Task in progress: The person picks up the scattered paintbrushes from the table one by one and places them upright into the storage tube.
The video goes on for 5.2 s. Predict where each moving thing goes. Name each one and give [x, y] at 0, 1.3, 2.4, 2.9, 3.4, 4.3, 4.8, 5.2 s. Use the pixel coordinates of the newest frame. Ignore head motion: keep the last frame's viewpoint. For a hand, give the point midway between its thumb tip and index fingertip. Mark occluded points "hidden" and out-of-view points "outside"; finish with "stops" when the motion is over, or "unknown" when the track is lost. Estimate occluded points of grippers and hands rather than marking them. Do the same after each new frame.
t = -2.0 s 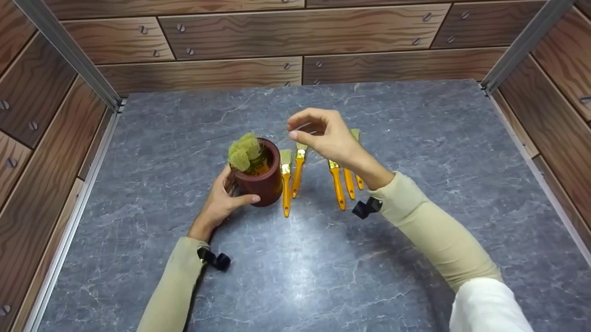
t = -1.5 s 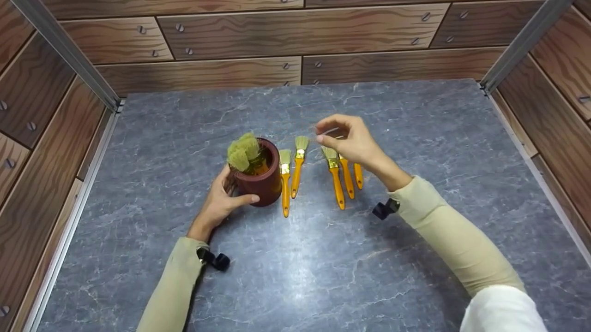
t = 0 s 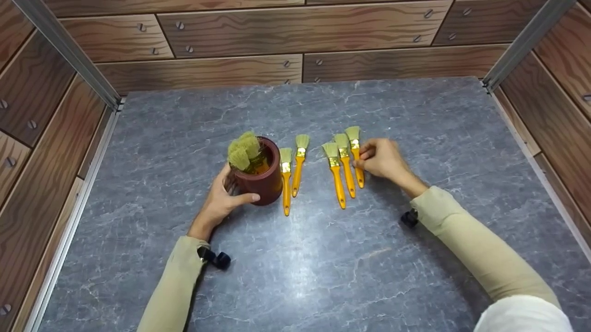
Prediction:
orange-handled paintbrush: [356, 157] [357, 154] [352, 131] [338, 122] [316, 114] [277, 113] [266, 120] [260, 127]
right hand: [364, 164] [365, 163] [358, 146] [345, 138] [324, 132] [287, 131] [276, 135] [272, 138]

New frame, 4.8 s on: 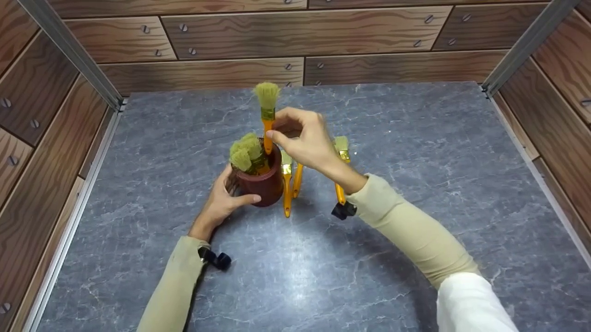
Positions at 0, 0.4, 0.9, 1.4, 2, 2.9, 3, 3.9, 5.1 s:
orange-handled paintbrush: [268, 122] [262, 128] [263, 123] [261, 124] [263, 151] stops
right hand: [278, 136] [274, 140] [274, 135] [272, 137] [274, 138] [326, 151] [333, 155] [353, 173] [353, 175]

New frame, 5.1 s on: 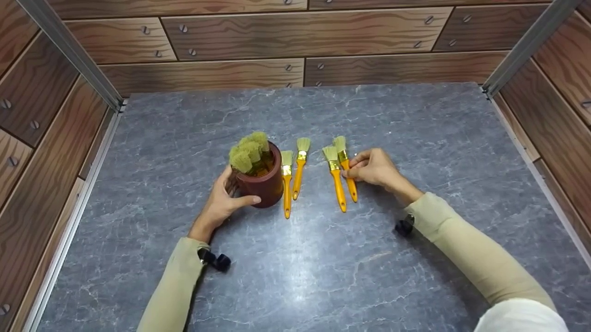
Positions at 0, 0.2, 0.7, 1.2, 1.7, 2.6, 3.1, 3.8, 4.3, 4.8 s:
orange-handled paintbrush: [347, 168] [348, 167] [346, 157] [340, 147] [327, 136] [281, 128] [263, 132] [253, 157] hidden hidden
right hand: [354, 176] [354, 174] [353, 167] [347, 158] [334, 150] [290, 144] [271, 145] [265, 151] [288, 148] [315, 157]

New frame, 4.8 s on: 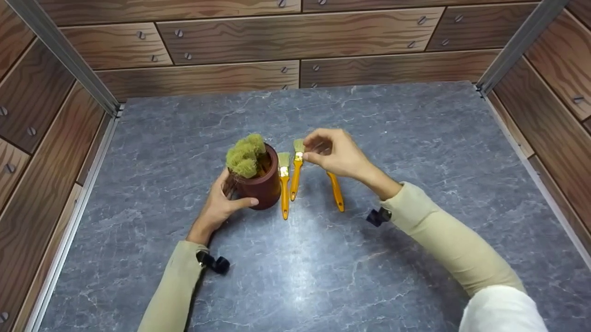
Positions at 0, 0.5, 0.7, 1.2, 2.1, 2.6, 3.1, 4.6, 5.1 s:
orange-handled paintbrush: [334, 179] [334, 179] [334, 178] [332, 177] [330, 178] [330, 176] [327, 160] [303, 129] [286, 126]
right hand: [312, 158] [335, 174] [339, 179] [341, 186] [340, 188] [338, 186] [335, 172] [312, 146] [294, 142]

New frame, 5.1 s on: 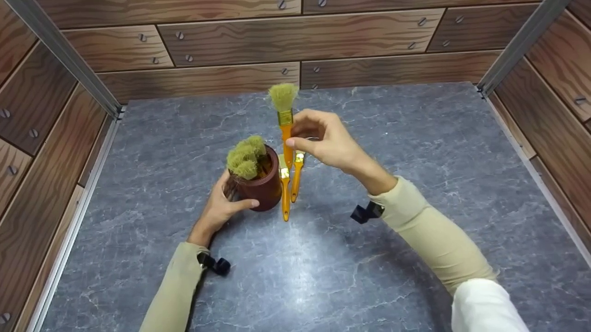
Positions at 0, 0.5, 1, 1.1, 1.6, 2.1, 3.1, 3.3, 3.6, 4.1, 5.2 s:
orange-handled paintbrush: [286, 127] [269, 130] [259, 134] [258, 138] [252, 161] hidden hidden hidden hidden hidden hidden
right hand: [294, 143] [279, 144] [269, 147] [268, 148] [272, 149] [284, 149] [306, 174] [306, 176] [306, 177] [307, 178] [310, 176]

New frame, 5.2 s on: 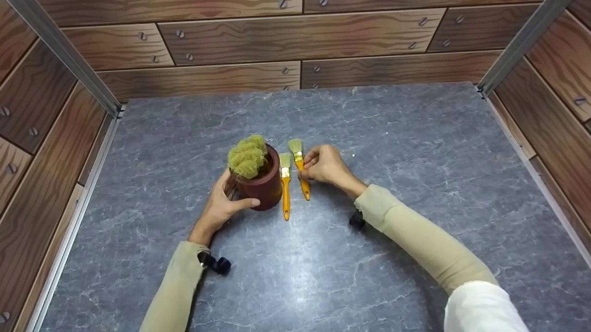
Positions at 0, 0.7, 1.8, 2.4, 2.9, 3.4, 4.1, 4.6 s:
orange-handled paintbrush: [301, 169] [300, 167] [302, 152] [304, 139] [294, 127] [282, 124] [267, 123] [264, 147]
right hand: [311, 175] [311, 176] [312, 163] [311, 153] [302, 142] [290, 140] [277, 138] [275, 139]

